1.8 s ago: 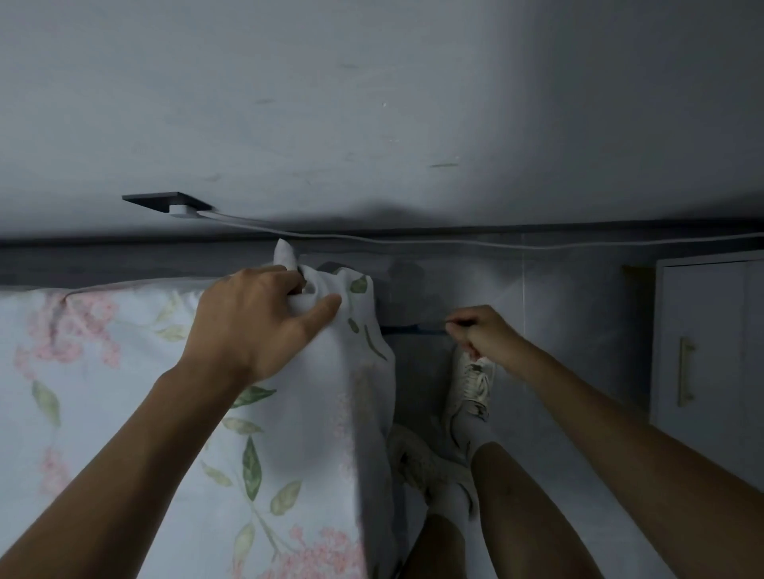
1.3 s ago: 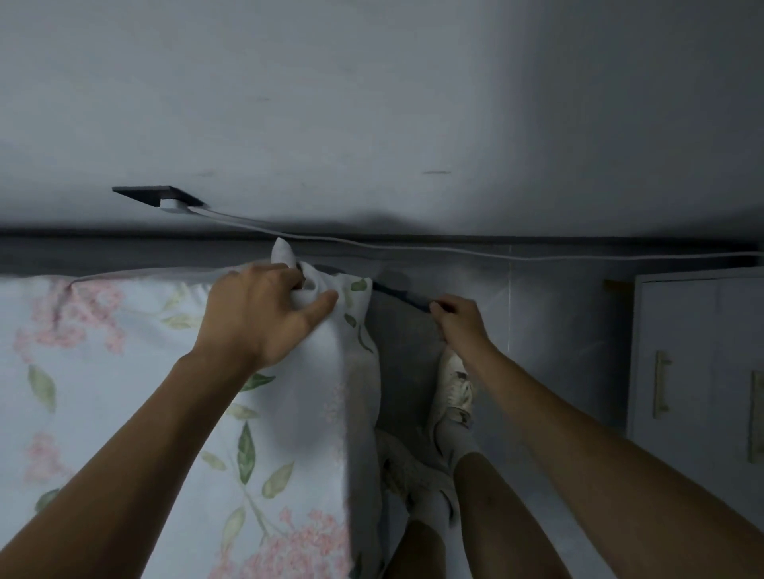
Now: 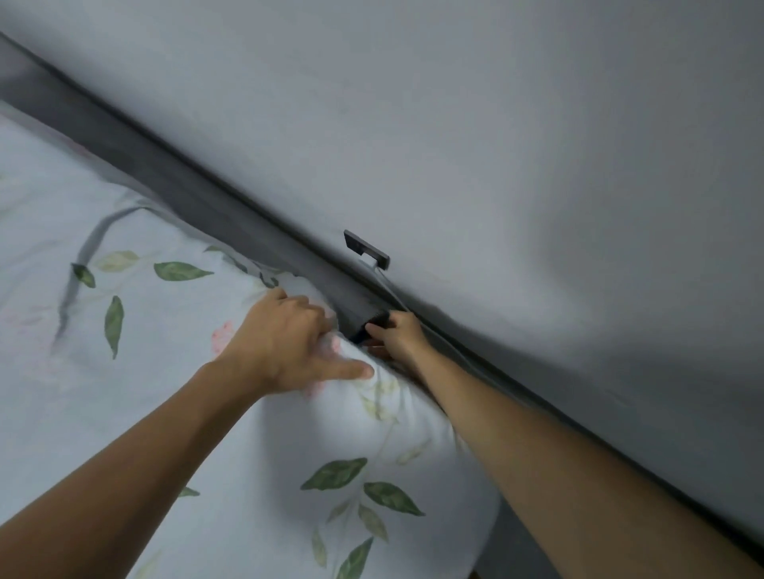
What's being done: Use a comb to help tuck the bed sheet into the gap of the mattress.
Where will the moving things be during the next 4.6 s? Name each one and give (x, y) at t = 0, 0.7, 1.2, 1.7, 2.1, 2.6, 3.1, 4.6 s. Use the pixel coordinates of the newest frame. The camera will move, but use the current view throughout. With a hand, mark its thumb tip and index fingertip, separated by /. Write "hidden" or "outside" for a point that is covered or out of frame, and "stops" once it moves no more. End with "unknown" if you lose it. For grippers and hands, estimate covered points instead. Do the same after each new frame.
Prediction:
dark blue comb: (372, 326) (405, 337) (374, 300) (291, 275) (287, 260) (281, 249) (268, 248) (172, 195)
floral bed sheet: (209, 394) (206, 382) (192, 374) (98, 337) (57, 338) (80, 309) (84, 285) (2, 239)
left hand: (371, 367)/(309, 351) (366, 360)/(328, 342) (364, 343)/(322, 348) (201, 247)/(191, 248) (202, 248)/(192, 248) (205, 246)/(192, 255) (210, 244)/(185, 257) (63, 157)/(53, 173)
right hand: (369, 330)/(368, 330) (398, 328)/(402, 334) (381, 295)/(370, 292) (292, 279)/(281, 270) (294, 263)/(283, 253) (289, 247)/(275, 244) (276, 240)/(267, 242) (169, 200)/(176, 213)

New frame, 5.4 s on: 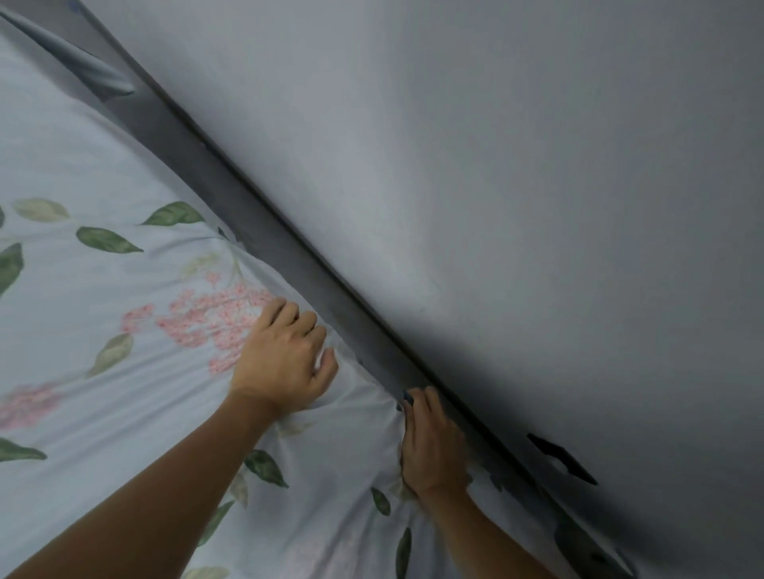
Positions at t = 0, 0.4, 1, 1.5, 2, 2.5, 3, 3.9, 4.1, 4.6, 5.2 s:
dark blue comb: (407, 400) (404, 399) (408, 361) (354, 358) (378, 347) (273, 261) (253, 257) (259, 251) (256, 188) (235, 201) (212, 223)
floral bed sheet: (185, 364) (166, 375) (214, 443) (219, 435) (215, 423) (49, 345) outside outside outside outside outside
left hand: (327, 345)/(303, 353) (327, 345)/(302, 353) (356, 345)/(306, 351) (352, 360)/(300, 371) (353, 357)/(308, 369) (173, 220)/(160, 191) (171, 215)/(155, 190) (164, 210)/(156, 182) (168, 199)/(157, 194) (157, 147)/(126, 180) (138, 142)/(108, 175)
right hand: (408, 406)/(407, 410) (405, 405)/(403, 403) (421, 355)/(407, 355) (346, 368)/(344, 378) (385, 338)/(376, 344) (273, 264)/(264, 263) (249, 255)/(253, 263) (256, 246)/(258, 247) (259, 176)/(257, 186) (252, 196)/(241, 196) (209, 229)/(206, 238)

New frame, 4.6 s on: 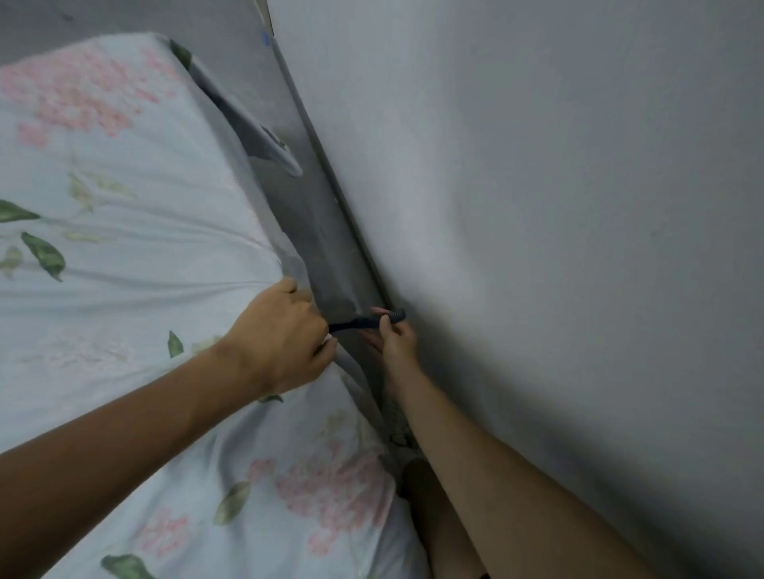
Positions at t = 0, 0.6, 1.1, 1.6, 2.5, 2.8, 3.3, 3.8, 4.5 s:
dark blue comb: (366, 321) (338, 332) (352, 270) (295, 221) (284, 201) (279, 191) (277, 146) (286, 122) (301, 159)
floral bed sheet: (173, 322) (164, 323) (135, 318) (154, 274) (147, 246) (125, 235) (117, 199) (109, 190) (104, 145)
left hand: (342, 329)/(303, 345) (332, 335)/(296, 354) (334, 316)/(310, 326) (233, 134)/(217, 127) (224, 120)/(222, 118) (216, 103)/(209, 103) (207, 59)/(197, 63) (194, 69)/(176, 89) (164, 35)/(139, 60)
right hand: (383, 323)/(373, 317) (335, 340)/(328, 344) (361, 265)/(348, 256) (292, 220)/(284, 221) (274, 202)/(283, 210) (261, 197)/(276, 197) (263, 159)/(269, 155) (294, 113)/(286, 120) (311, 146)/(299, 153)

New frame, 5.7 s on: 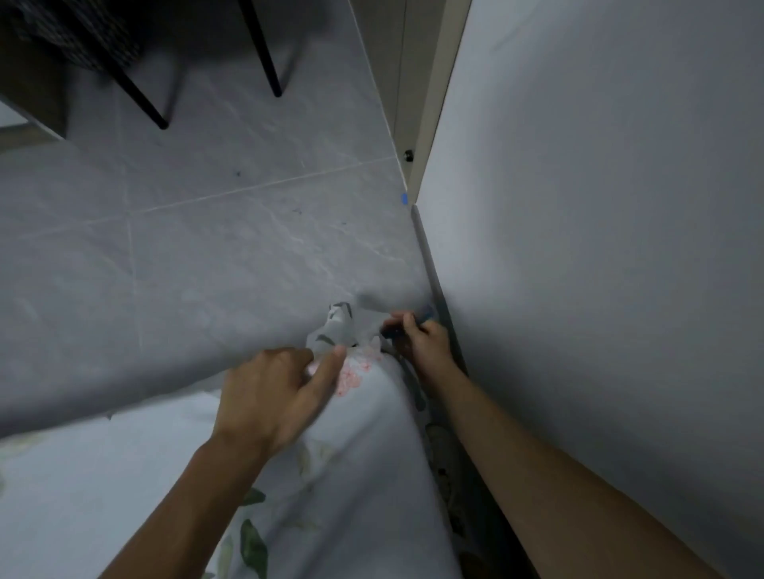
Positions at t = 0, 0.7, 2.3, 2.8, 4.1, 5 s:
dark blue comb: (401, 327) (400, 314) (309, 325) (166, 335) (78, 411) (5, 391)
floral bed sheet: (263, 478) (250, 485) (192, 477) (113, 516) outside outside
left hand: (337, 348)/(300, 391) (336, 347)/(304, 388) (175, 384)/(150, 431) (10, 422)/(19, 426) outside outside
right hand: (400, 318)/(389, 320) (411, 298)/(399, 303) (304, 332)/(320, 335) (160, 336)/(159, 344) (63, 418)/(90, 400) outside/(1, 406)

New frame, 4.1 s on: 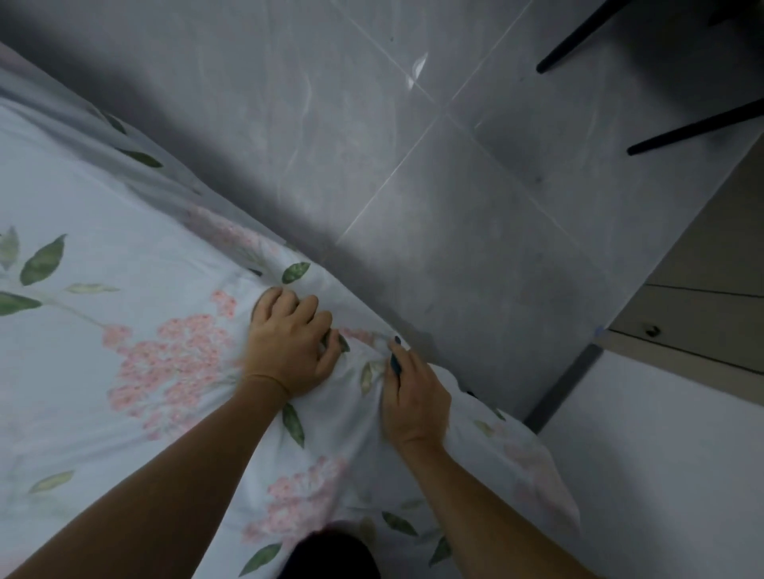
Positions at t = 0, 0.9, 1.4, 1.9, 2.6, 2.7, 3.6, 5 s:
dark blue comb: (395, 358) (374, 300) (412, 276) (415, 293) (376, 331) (370, 335) (316, 204) (177, 103)
floral bed sheet: (203, 382) (158, 388) (231, 421) (246, 426) (199, 417) (193, 403) (20, 325) outside
left hand: (331, 327)/(312, 332) (327, 328)/(314, 328) (328, 331)/(313, 335) (398, 352)/(379, 367) (410, 384)/(388, 411) (410, 393)/(389, 420) (235, 248)/(218, 272) (19, 98)/(10, 125)
right hand: (395, 365)/(395, 345) (365, 296)/(353, 297) (414, 267)/(407, 269) (423, 287)/(416, 286) (369, 343)/(366, 343) (359, 358)/(357, 357) (324, 196)/(320, 197) (187, 87)/(182, 92)

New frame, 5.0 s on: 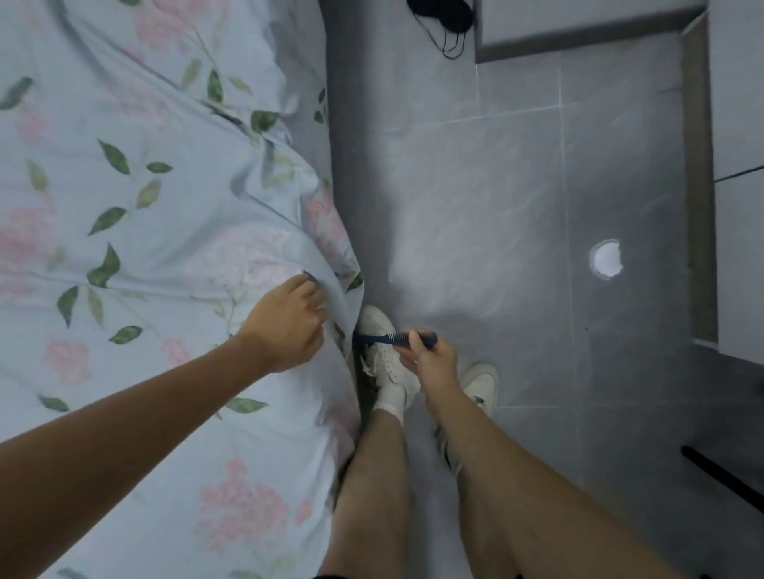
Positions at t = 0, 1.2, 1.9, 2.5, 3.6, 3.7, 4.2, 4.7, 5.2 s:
dark blue comb: (396, 340) (370, 278) (364, 159) (363, 128) (368, 112) (363, 112) (332, 134) (362, 146) (331, 126)
floral bed sheet: (173, 286) (181, 218) (146, 99) (156, 48) (146, 17) (146, 17) (171, 47) (184, 22) (166, 15)
left hand: (319, 329)/(302, 329) (320, 315)/(302, 322) (303, 154)/(291, 142) (298, 132)/(276, 142) (288, 126)/(267, 133) (296, 124)/(277, 136) (295, 120)/(273, 123) (289, 132)/(264, 129) (282, 128)/(256, 125)
right hand: (411, 336)/(406, 338) (377, 274)/(371, 280) (383, 152)/(377, 157) (374, 125)/(366, 123) (379, 94)/(365, 97) (349, 108)/(342, 111) (325, 140)/(329, 147) (349, 131)/(346, 143) (328, 124)/(328, 127)

